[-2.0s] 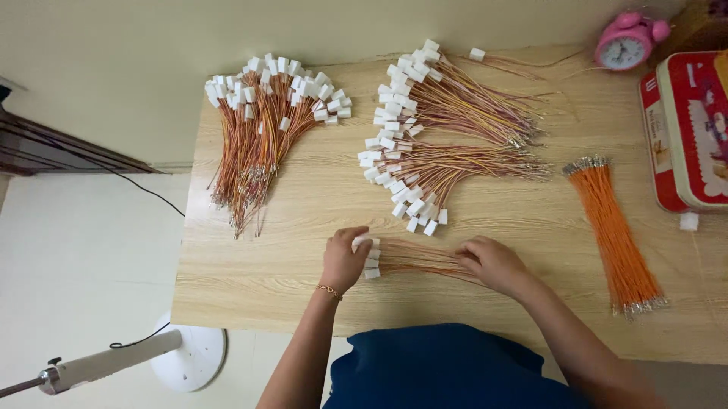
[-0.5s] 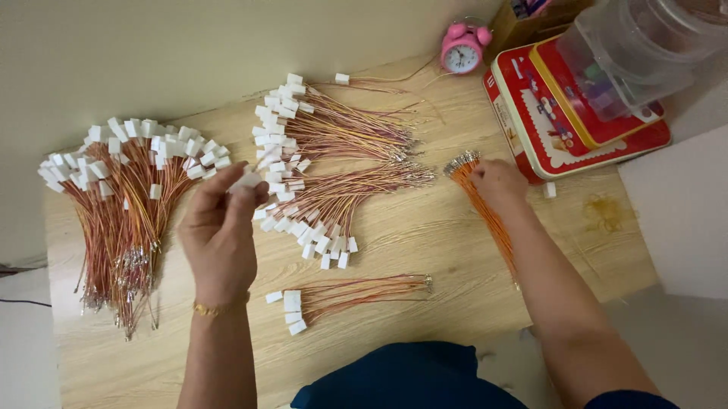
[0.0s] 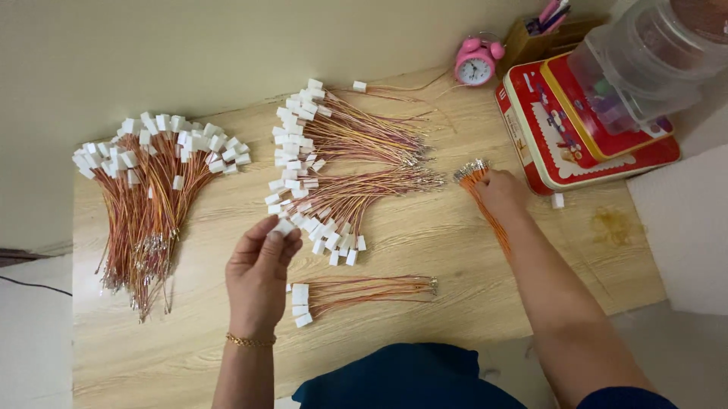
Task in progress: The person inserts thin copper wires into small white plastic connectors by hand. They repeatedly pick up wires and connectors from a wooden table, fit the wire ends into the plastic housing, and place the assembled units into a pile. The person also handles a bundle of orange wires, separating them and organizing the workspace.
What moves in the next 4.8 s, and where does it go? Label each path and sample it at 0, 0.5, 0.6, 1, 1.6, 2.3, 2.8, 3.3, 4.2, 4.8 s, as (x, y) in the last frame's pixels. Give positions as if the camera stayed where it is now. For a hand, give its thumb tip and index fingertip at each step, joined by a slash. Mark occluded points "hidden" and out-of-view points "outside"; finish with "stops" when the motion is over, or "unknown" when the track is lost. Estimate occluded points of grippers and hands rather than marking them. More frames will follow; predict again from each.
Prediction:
white connector with thin wires: (283, 228) (290, 232) (295, 229) (299, 232) (309, 234) (311, 243) (320, 252) (300, 289) stops
single orange wire: hidden (525, 129) (498, 128) (321, 235) (320, 242) (314, 253) (339, 253) hidden hidden hidden
left hand: (274, 235)/(273, 218) (276, 247)/(280, 226) (280, 242)/(283, 218) (274, 244)/(283, 222) (284, 246)/(294, 222) (294, 247)/(302, 226) (304, 254)/(310, 241) (286, 249)/(284, 237) (280, 223)/(275, 202) (271, 202)/(274, 189)
right hand: (479, 184)/(485, 185) (532, 141)/(530, 131) (519, 144)/(518, 136) (338, 245)/(332, 239) (338, 235)/(335, 243) (325, 245)/(330, 258) (345, 257)/(337, 228) (393, 256)/(387, 247) (454, 220)/(452, 211) (481, 187)/(488, 187)

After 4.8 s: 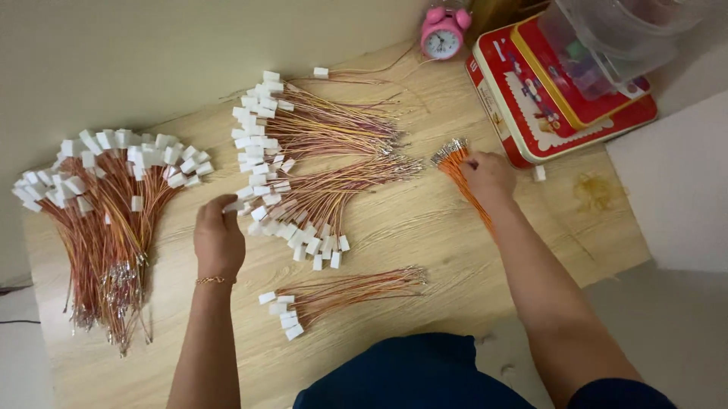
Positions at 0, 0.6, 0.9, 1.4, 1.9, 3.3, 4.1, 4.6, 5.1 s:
white connector with thin wires: (233, 207) (194, 210) (242, 216) (273, 230) (276, 231) (295, 244) (287, 289) stops
white connector with thin wires: hidden hidden hidden hidden hidden hidden hidden (249, 223) (192, 246)
single orange wire: hidden hidden (520, 113) (305, 252) (284, 264) (293, 270) hidden hidden hidden
left hand: (234, 212)/(235, 197) (184, 231)/(159, 207) (239, 244)/(227, 216) (239, 268)/(245, 238) (237, 265)/(248, 237) (275, 263)/(280, 245) (261, 281)/(245, 263) (253, 234)/(244, 220) (205, 254)/(180, 233)
right hand: (462, 165)/(469, 164) (467, 151)/(471, 151) (517, 122)/(517, 118) (319, 254)/(320, 254) (300, 260)/(300, 265) (301, 267)/(302, 273) (371, 260)/(367, 253) (467, 170)/(473, 168) (477, 154)/(480, 157)

